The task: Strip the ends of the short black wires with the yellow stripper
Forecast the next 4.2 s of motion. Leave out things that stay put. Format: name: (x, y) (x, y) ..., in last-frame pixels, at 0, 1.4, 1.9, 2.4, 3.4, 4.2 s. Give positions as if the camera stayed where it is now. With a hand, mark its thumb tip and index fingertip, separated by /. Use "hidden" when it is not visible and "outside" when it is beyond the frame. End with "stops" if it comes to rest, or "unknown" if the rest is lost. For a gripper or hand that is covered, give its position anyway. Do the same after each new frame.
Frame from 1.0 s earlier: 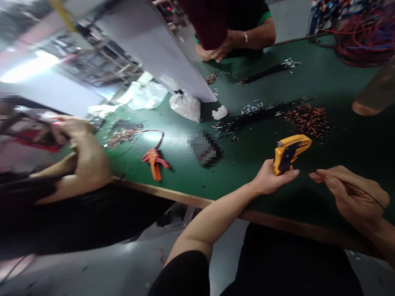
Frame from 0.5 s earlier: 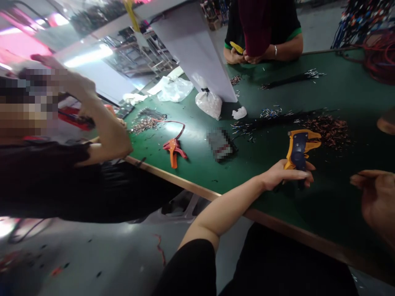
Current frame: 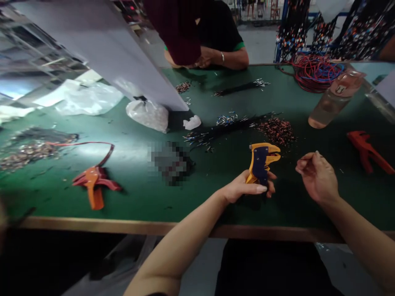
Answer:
yellow wire stripper: (260, 164) (254, 159) (242, 151) (246, 146) (251, 153) (250, 157)
short black wire: (312, 160) (311, 159) (301, 167) (300, 167) (297, 165) (272, 184)
left hand: (265, 191)/(274, 180) (263, 184)/(268, 176) (254, 156)/(255, 155) (261, 154)/(259, 151) (265, 163)/(263, 159) (254, 170)/(262, 166)
right hand: (315, 151)/(305, 159) (311, 151)/(299, 158) (290, 166)/(287, 163) unknown

